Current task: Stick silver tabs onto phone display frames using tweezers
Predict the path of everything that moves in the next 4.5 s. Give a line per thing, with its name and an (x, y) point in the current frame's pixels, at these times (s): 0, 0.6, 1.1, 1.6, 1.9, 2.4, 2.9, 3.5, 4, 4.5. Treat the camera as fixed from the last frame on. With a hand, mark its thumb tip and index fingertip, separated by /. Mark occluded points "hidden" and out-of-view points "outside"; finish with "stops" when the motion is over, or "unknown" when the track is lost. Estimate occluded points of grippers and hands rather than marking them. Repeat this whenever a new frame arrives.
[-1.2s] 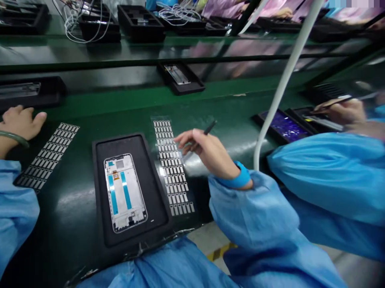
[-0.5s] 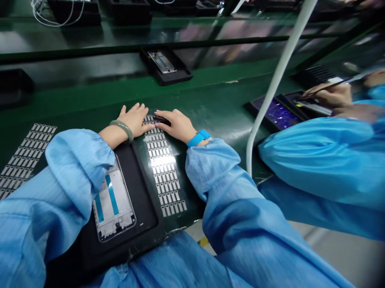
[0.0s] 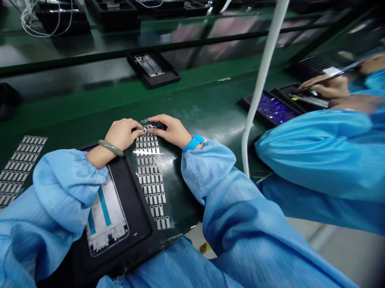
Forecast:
black tweezers: (158, 125) (169, 120) (167, 123) (176, 121) (178, 120) (174, 120) (172, 123) (173, 123) (176, 113) (165, 119)
clear sheet of silver tabs: (152, 176) (152, 168) (154, 170) (159, 168) (158, 171) (163, 183) (163, 184) (166, 184) (160, 183) (161, 186)
left hand: (142, 131)/(143, 130) (144, 125)/(142, 109) (142, 124)/(144, 119) (144, 126)/(146, 128) (147, 127)/(145, 127) (150, 130)/(147, 131) (148, 130)/(149, 134) (147, 130)/(147, 132) (140, 137)/(141, 128) (144, 139)/(143, 130)
right hand: (150, 130)/(148, 121) (151, 124)/(157, 95) (154, 125)/(150, 116) (154, 124)/(153, 117) (153, 121)/(156, 126) (149, 127)/(149, 127) (149, 128)/(154, 133) (155, 129)/(151, 124) (163, 110)/(164, 115) (150, 120)/(156, 122)

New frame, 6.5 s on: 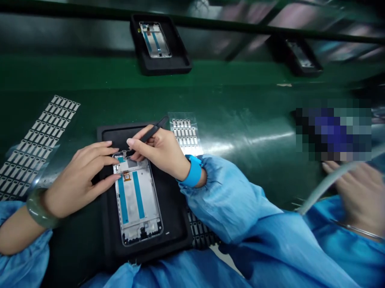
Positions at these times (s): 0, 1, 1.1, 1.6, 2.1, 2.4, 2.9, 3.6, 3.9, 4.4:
black tweezers: (149, 134) (149, 134) (149, 134) (149, 136) (151, 131) (150, 136) (149, 141) (149, 139) (147, 141) (148, 139)
left hand: (117, 177)/(119, 163) (116, 176)/(122, 162) (115, 175)/(123, 162) (116, 174)/(126, 160) (120, 175)/(127, 158) (120, 174)/(127, 157) (122, 175)/(127, 158) (122, 174)/(127, 157) (123, 174)/(128, 156) (127, 179)/(129, 157)

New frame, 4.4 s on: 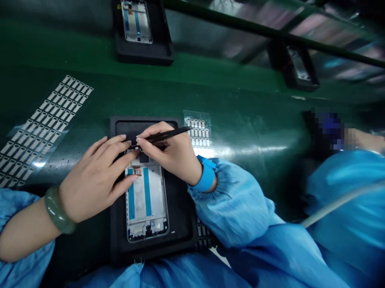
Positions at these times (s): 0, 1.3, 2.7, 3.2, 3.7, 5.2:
black tweezers: (164, 135) (164, 134) (260, 91) (234, 115) (229, 113) (239, 118)
black tray with phone frame: (141, 26) (141, 26) (113, 24) (130, 176) (144, 202) (144, 202)
left hand: (134, 174)/(138, 151) (133, 173)/(138, 151) (114, 56)/(106, 56) (130, 247)/(136, 242) (200, 174)/(197, 150) (183, 146)/(173, 143)
right hand: (139, 141)/(140, 140) (141, 139)/(142, 139) (273, 70)/(241, 92) (218, 110)/(219, 113) (212, 110)/(215, 113) (221, 112)/(214, 115)

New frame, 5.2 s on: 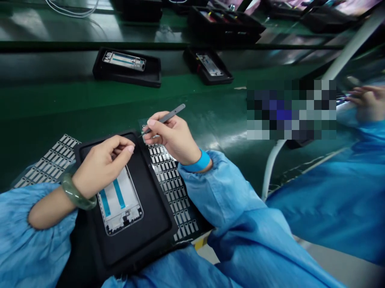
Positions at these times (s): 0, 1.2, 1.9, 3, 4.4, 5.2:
black tweezers: (164, 119) (180, 119) (173, 129) (171, 129) (121, 138) (121, 138)
small silver tab: hidden (154, 128) (144, 139) (136, 140) (98, 159) (100, 159)
left hand: (135, 147)/(134, 147) (149, 132)/(148, 134) (142, 136)/(141, 136) (132, 136)/(133, 135) (100, 178)/(101, 166) (98, 176)/(104, 161)
right hand: (149, 118)/(152, 120) (168, 114)/(170, 117) (154, 130)/(158, 127) (150, 132)/(155, 125) (100, 147)/(110, 144) (100, 148)/(109, 145)

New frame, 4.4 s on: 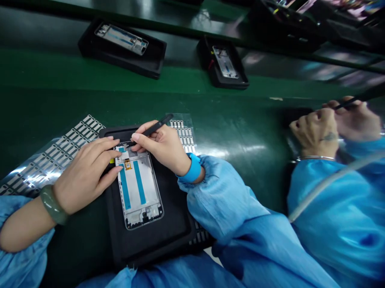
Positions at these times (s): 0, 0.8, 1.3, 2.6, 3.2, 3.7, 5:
black tweezers: (152, 130) (151, 130) (164, 122) (148, 131) stops
left hand: (120, 168)/(122, 155) (117, 166)/(126, 151) (119, 164)/(127, 150) stops
right hand: (129, 136)/(136, 134) (129, 138)/(135, 136) (136, 127)/(142, 124) (130, 136)/(132, 134) stops

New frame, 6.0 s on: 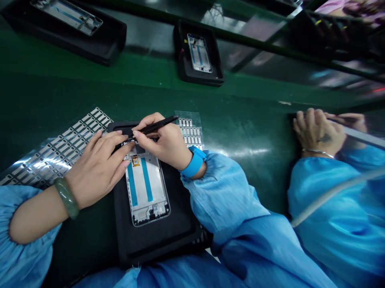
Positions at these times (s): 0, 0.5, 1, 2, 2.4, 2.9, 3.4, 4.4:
black tweezers: (155, 126) (157, 125) (155, 133) (155, 129) (174, 123) (210, 97) (293, 69) (167, 79)
black tray with phone frame: (153, 190) (153, 190) (153, 190) (153, 190) (153, 190) (163, 140) (255, 51) (255, 51)
black tray with phone frame: (199, 54) (199, 54) (199, 54) (199, 54) (199, 54) (199, 54) (199, 54) (180, 50)
left hand: (126, 161)/(134, 144) (126, 162)/(133, 144) (127, 161)/(133, 144) (126, 160)/(134, 144) (127, 160)/(135, 146) (104, 159)/(98, 135) (95, 163)/(92, 139) (98, 146)/(81, 124)
right hand: (134, 134)/(137, 131) (137, 130)/(141, 129) (139, 135)/(137, 134) (140, 131)/(140, 131) (153, 124)/(148, 125) (201, 100)/(199, 97) (287, 53)/(278, 56) (170, 84)/(166, 76)

